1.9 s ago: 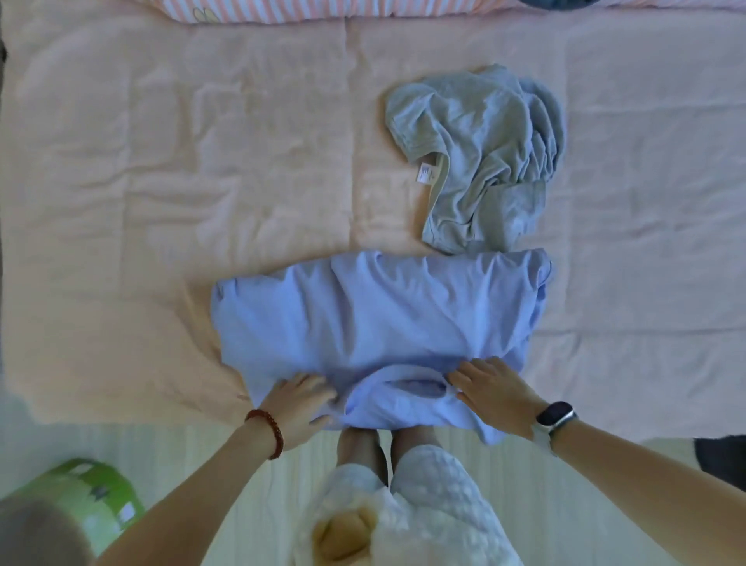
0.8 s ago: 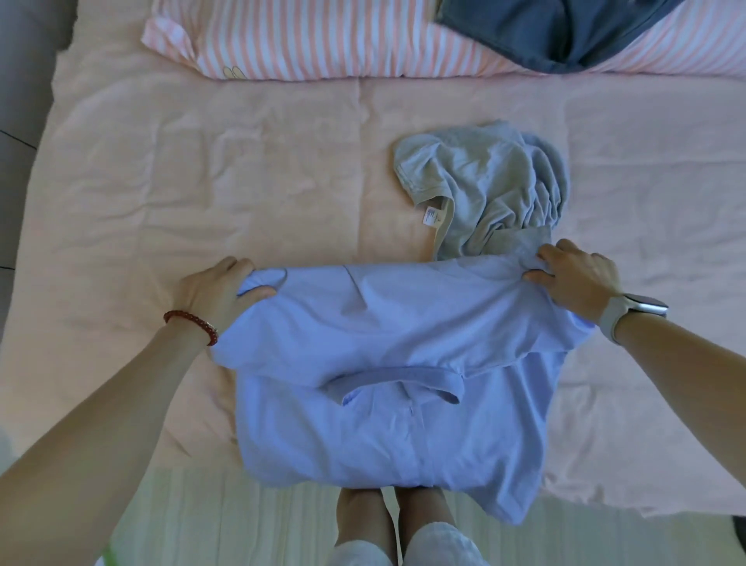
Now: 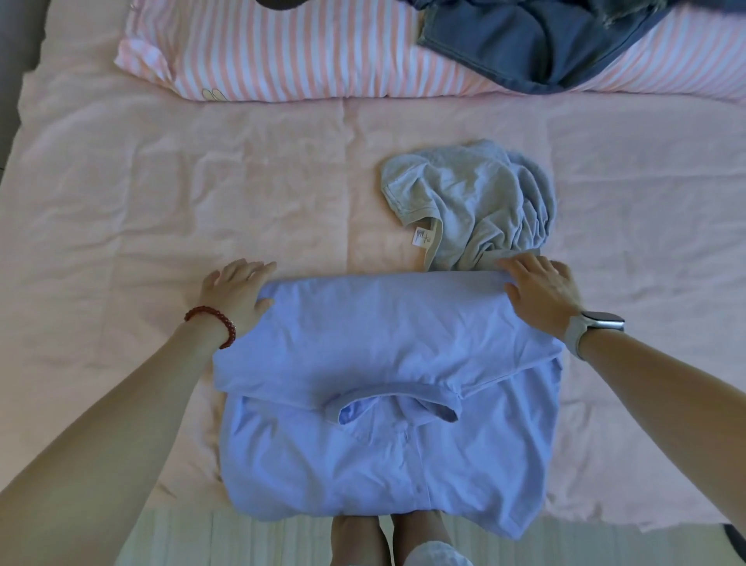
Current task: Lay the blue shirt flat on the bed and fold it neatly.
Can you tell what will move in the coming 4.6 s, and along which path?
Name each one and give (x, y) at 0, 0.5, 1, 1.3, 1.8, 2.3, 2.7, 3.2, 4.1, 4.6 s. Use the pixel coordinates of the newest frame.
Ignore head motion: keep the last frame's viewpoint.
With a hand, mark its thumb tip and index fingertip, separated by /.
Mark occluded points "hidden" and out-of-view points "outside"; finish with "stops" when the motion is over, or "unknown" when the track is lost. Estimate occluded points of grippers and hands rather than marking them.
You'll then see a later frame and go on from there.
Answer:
blue collared shirt: (390, 391) (387, 389) (367, 356) (369, 407) (376, 431) (377, 436) (384, 443) (370, 444) (384, 429) (393, 440)
left hand: (269, 294)/(269, 259) (247, 289)/(231, 290) (192, 217)/(185, 204) (195, 362)/(192, 348) (205, 542)/(215, 528) (237, 476)/(220, 461) (195, 378)/(199, 377) (261, 404)/(245, 371) (379, 397)/(378, 357) (381, 400)/(377, 356)
right hand: (510, 282)/(501, 257) (516, 272)/(523, 270) (535, 214)/(545, 212) (547, 340)/(549, 335) (532, 525)/(530, 512) (485, 493)/(482, 460) (439, 393)/(439, 361) (476, 380)/(477, 350) (517, 439)/(531, 436) (529, 453)/(547, 478)

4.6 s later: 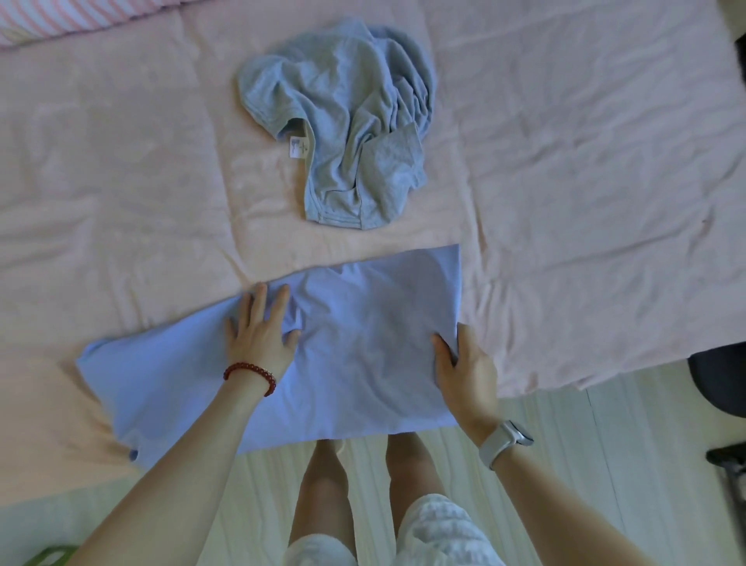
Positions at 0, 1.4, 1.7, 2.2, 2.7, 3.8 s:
blue collared shirt: (297, 356) (203, 384) (141, 290) (184, 233) (166, 239) (182, 243)
left hand: (293, 324)/(280, 283) (141, 400)/(131, 404) (70, 326)/(47, 314) (161, 306)/(147, 277) (105, 323)/(112, 328) (65, 209)/(57, 227)
right hand: (435, 336)/(449, 353) (247, 340)/(260, 327) (206, 224)/(220, 189) (304, 266)/(288, 233) (302, 271)/(293, 268) (303, 265)/(301, 269)

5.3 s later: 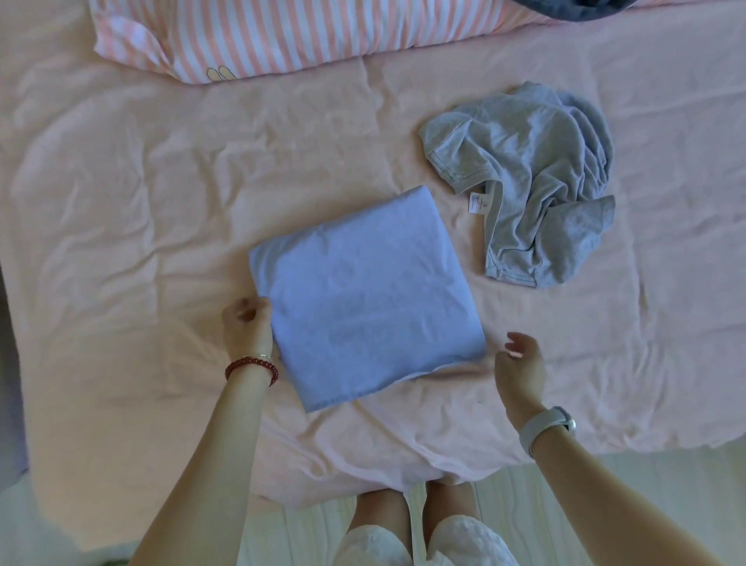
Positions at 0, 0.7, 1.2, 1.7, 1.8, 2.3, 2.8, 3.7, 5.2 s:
blue collared shirt: (367, 299) (362, 299) (363, 296) (266, 276) (236, 255) (266, 220) (272, 245) (276, 246) (254, 251)
left hand: (266, 302)/(263, 304) (321, 349)/(297, 318) (299, 295)/(295, 286) (170, 269)/(150, 238) (139, 247)/(121, 218) (199, 244)/(159, 222) (211, 289)/(152, 266) (224, 324)/(189, 295) (228, 332)/(191, 310)
right hand: (502, 357)/(504, 338) (423, 249)/(423, 215) (438, 287)/(456, 260) (359, 269)/(368, 240) (331, 253)/(339, 221) (338, 245)/(371, 211) (360, 305)/(364, 254) (392, 311)/(387, 307) (447, 311)/(430, 278)

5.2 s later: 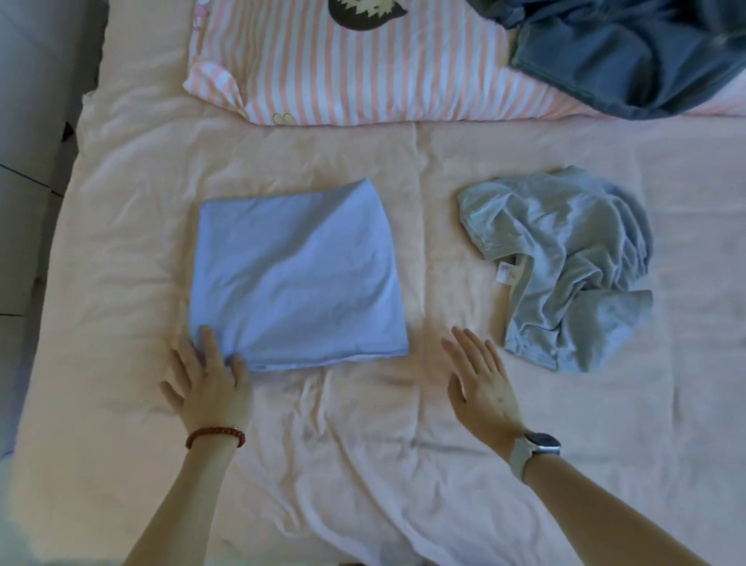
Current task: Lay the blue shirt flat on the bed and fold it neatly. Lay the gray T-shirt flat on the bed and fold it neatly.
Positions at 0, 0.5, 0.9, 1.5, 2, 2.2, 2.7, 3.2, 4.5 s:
gray T-shirt with dog print: (563, 263) (565, 264) (620, 302) (635, 291) outside hidden hidden (709, 314) (605, 315)
left hand: (235, 357)/(206, 328) (522, 356)/(493, 314) (559, 353)/(551, 293) (555, 318)/(546, 313) outside unknown
right hand: (458, 378)/(446, 340) (596, 323)/(592, 285) outside (726, 369)/(712, 359) outside unknown

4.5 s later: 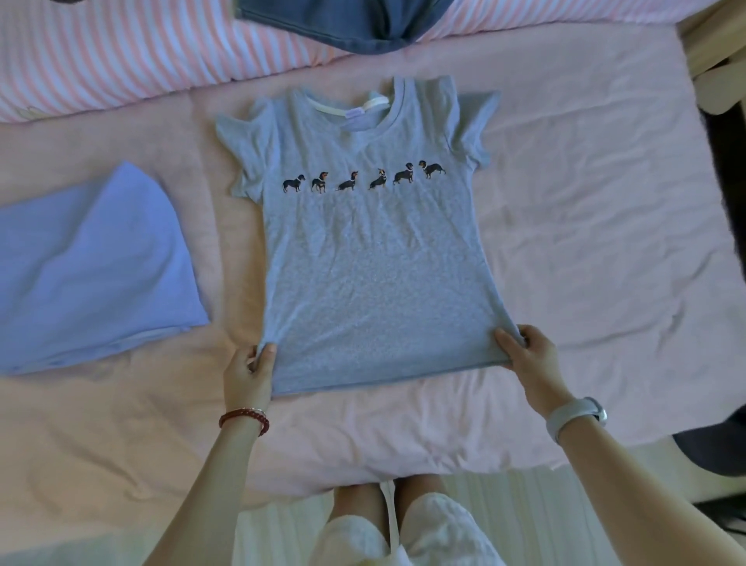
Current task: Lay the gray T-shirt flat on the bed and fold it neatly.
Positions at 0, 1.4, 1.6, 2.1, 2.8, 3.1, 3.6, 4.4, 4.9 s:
gray T-shirt with dog print: (373, 251) (384, 290) (387, 286) (395, 282) (404, 265) (394, 280) (371, 286) (348, 273) (372, 284)
left hand: (271, 343)/(269, 356) (403, 263)/(381, 222) (406, 262)/(387, 218) (445, 211)/(449, 172) (383, 167)/(385, 150) (386, 194)/(382, 180) (251, 216)/(259, 234) (279, 212)/(276, 182) (318, 284)/(328, 263)
right hand: (497, 332)/(502, 337) (512, 217)/(516, 224) (517, 173)/(516, 192) (506, 180)/(513, 189) (441, 224)/(432, 201) (430, 256)/(427, 229) (355, 276)/(349, 247) (362, 203)/(354, 200) (352, 215)/(368, 201)

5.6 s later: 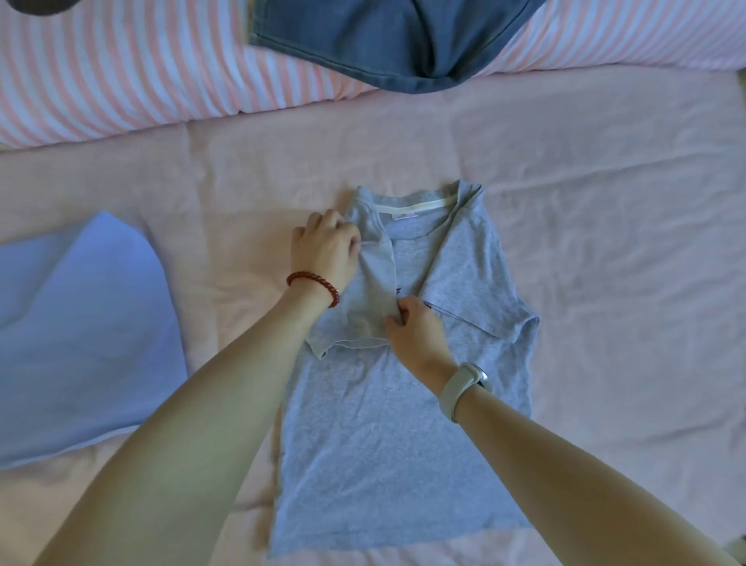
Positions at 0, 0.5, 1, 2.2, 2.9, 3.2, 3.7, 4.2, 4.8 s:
gray T-shirt with dog print: (406, 371) (409, 366) (409, 365) (413, 346) (406, 397) (406, 400) stops
left hand: (353, 236)/(351, 235) (324, 262)/(317, 230) (334, 327)/(336, 326) (332, 201)/(329, 182) (302, 519)/(325, 501) (338, 505)/(328, 500) (379, 353)/(372, 313) (325, 338)/(312, 303) (304, 323)/(290, 322)
right hand: (394, 316)/(390, 319) (403, 282)/(394, 250) (409, 284)/(402, 270) (498, 198)/(507, 195) (507, 497)/(501, 492) (489, 505)/(484, 491) (434, 360)/(425, 326) (509, 337)/(511, 303) (529, 337)/(537, 335)

